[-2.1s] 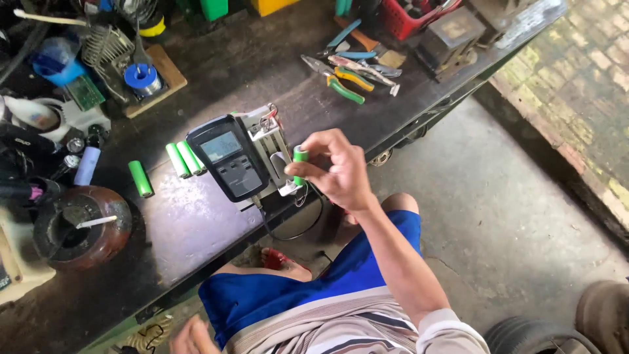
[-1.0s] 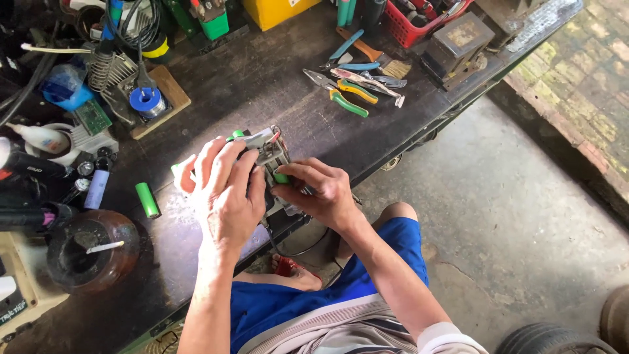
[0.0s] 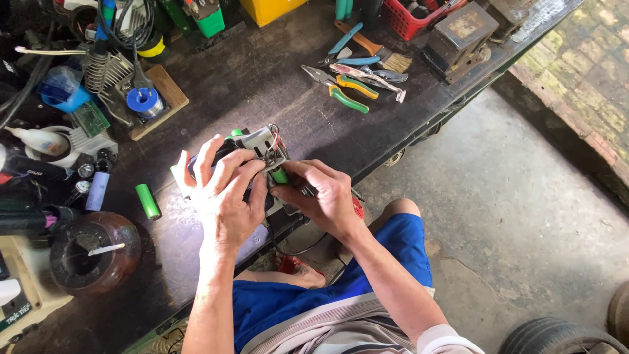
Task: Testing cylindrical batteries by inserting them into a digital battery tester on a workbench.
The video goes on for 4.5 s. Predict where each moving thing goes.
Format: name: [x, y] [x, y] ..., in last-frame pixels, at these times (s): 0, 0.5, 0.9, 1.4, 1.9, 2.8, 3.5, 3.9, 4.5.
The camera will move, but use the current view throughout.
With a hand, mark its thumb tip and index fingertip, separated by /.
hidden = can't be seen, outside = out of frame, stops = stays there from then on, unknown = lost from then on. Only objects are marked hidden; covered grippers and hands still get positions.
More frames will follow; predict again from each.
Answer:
green cylindrical battery: [281, 178] [283, 180] [284, 180] [284, 179] [281, 179] [307, 159] [337, 102] [342, 103] [342, 103]
green cylindrical battery: hidden hidden hidden hidden hidden hidden hidden [159, 112] [296, 201]
left hand: [260, 170]/[265, 166] [214, 201]/[190, 155] [208, 201]/[190, 156] [203, 199]/[191, 155] [252, 183]/[243, 155] [268, 169]/[265, 163] [247, 159]/[245, 143] [156, 115]/[154, 100] [285, 208]/[287, 201]
right hand: [275, 189]/[282, 167] [275, 195]/[283, 175] [274, 197]/[283, 181] [276, 195]/[284, 180] [277, 190]/[287, 169] [297, 168]/[305, 156] [326, 119]/[331, 108] [335, 131]/[335, 124] [289, 205]/[287, 189]

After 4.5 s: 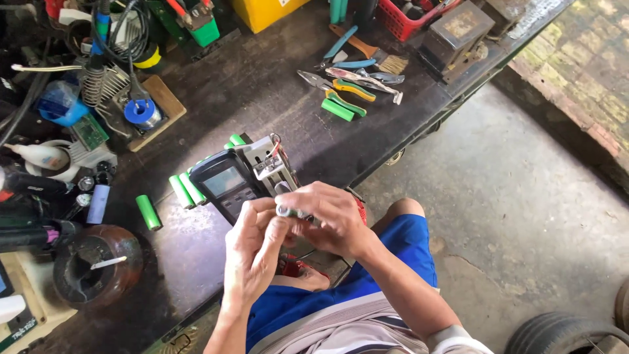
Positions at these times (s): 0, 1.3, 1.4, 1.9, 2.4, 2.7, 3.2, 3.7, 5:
green cylindrical battery: [293, 211] [284, 184] [285, 183] [286, 185] [284, 187] [284, 188] [284, 189] [279, 187] [328, 106]
left hand: [282, 219]/[284, 212] [266, 174]/[268, 171] [267, 172]/[269, 171] [269, 177]/[271, 176] [209, 200]/[195, 164] [202, 209]/[194, 168] [200, 209]/[192, 166] [263, 190]/[261, 170] [263, 170]/[263, 171]
right hand: [287, 214]/[284, 200] [280, 194]/[281, 179] [280, 191]/[281, 178] [281, 194]/[283, 178] [279, 200]/[289, 179] [279, 200]/[288, 184] [279, 201]/[287, 187] [274, 200]/[287, 176] [315, 102]/[328, 88]

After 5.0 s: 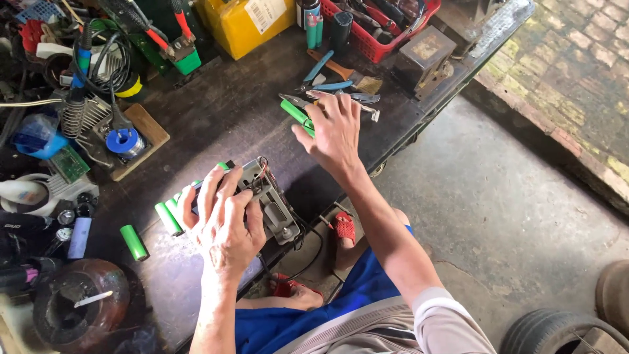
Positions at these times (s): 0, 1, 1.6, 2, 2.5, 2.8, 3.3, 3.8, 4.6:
green cylindrical battery: [295, 112] [281, 215] [274, 209] [273, 210] [274, 210] [274, 210] [273, 216] [276, 213] [275, 211]
left hand: [249, 196]/[250, 196] [248, 204]/[251, 199] [255, 199]/[255, 196] [257, 198]/[256, 197] [256, 204]/[257, 201] [261, 209]/[257, 198] [238, 255]/[193, 225] [240, 251]/[196, 218] [248, 227]/[229, 209]
right hand: [297, 125]/[308, 112] [271, 227]/[270, 208] [266, 216]/[268, 202] [270, 216]/[272, 202] [270, 217]/[271, 204] [269, 222]/[273, 201] [269, 233]/[276, 213] [272, 230]/[281, 212] [269, 225]/[280, 203]

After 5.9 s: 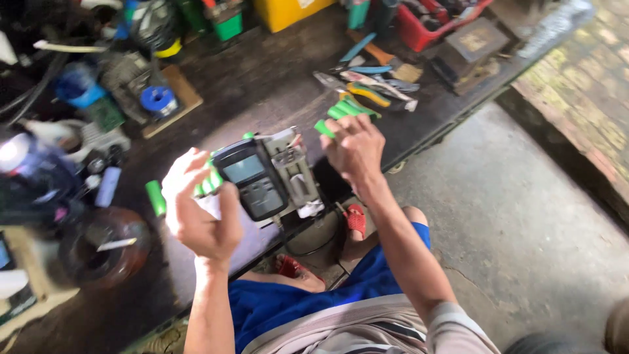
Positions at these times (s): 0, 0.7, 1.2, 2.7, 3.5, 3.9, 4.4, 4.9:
left hand: [227, 179]/[211, 164] [247, 168]/[245, 154] [248, 155]/[247, 148] [280, 171]/[283, 166] [282, 174]/[283, 174] [284, 180]/[288, 166] [254, 209]/[204, 165] [251, 211]/[198, 168]
right hand: [323, 133]/[326, 125] [326, 135]/[325, 129] [329, 136]/[328, 133] [295, 187]/[296, 171] [295, 192]/[297, 176] [293, 195]/[301, 172] [291, 201]/[303, 179] [293, 202]/[304, 184]

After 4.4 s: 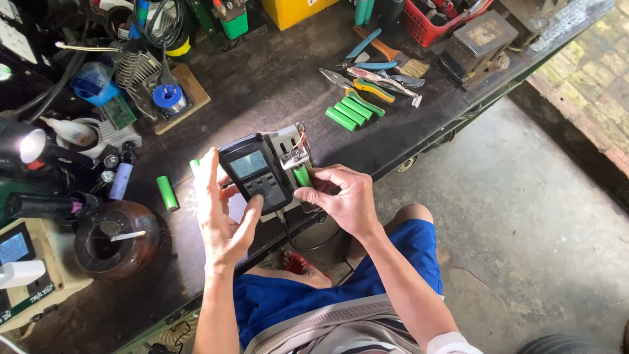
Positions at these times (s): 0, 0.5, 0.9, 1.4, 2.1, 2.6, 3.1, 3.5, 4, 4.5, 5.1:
green cylindrical battery: [304, 178] [304, 178] [302, 176] [305, 176] [322, 132] [325, 121] [330, 123] stops
green cylindrical battery: hidden hidden hidden hidden hidden hidden [199, 150] [198, 217] [285, 231] [304, 179] [302, 175]
left hand: [258, 200]/[209, 156] [255, 202]/[203, 159] [271, 176]/[259, 155] [285, 162]/[290, 164] [213, 164]/[198, 139] [249, 169]/[247, 158] [214, 159]/[200, 139] [207, 222]/[203, 201] [283, 235]/[292, 222] [278, 183]/[270, 167] [281, 165]/[285, 159]
right hand: [294, 193]/[306, 171] [296, 193]/[307, 176] [296, 192]/[306, 172] [297, 186]/[309, 171] [319, 138]/[322, 129] [327, 131]/[326, 130] [330, 131]/[327, 126] [337, 136]/[332, 133] [282, 243]/[284, 219] [298, 193]/[307, 177] [298, 188]/[303, 166]

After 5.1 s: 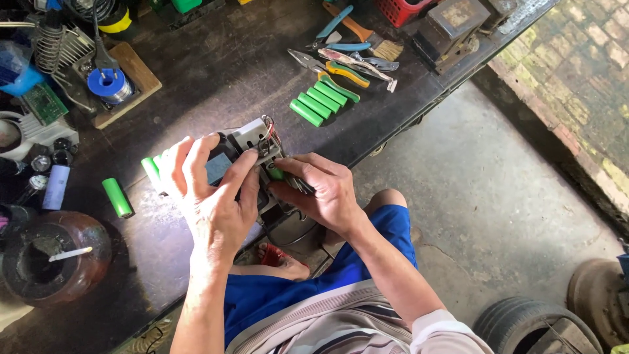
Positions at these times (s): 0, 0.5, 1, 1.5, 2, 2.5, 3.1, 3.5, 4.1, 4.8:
green cylindrical battery: [276, 172] [282, 173] [283, 174] [280, 177] [279, 179] [282, 176] [285, 178] [311, 148] [293, 121] [304, 124]
green cylindrical battery: hidden hidden hidden hidden hidden hidden hidden hidden [186, 162] [275, 229]
left hand: [251, 163]/[255, 155] [258, 163]/[260, 161] [261, 171]/[255, 146] [233, 195]/[172, 149] [235, 197]/[172, 152] [261, 165]/[260, 164] [257, 162]/[261, 168] [258, 168]/[251, 153] [194, 182]/[185, 145] [279, 237]/[264, 232]
right hand: [272, 187]/[277, 163] [273, 183]/[277, 161] [274, 185]/[281, 158] [270, 190]/[279, 170] [270, 191]/[279, 170] [276, 187]/[286, 170] [275, 183]/[286, 172] [301, 156]/[309, 151] [298, 120]/[309, 112] [274, 246]/[277, 222]

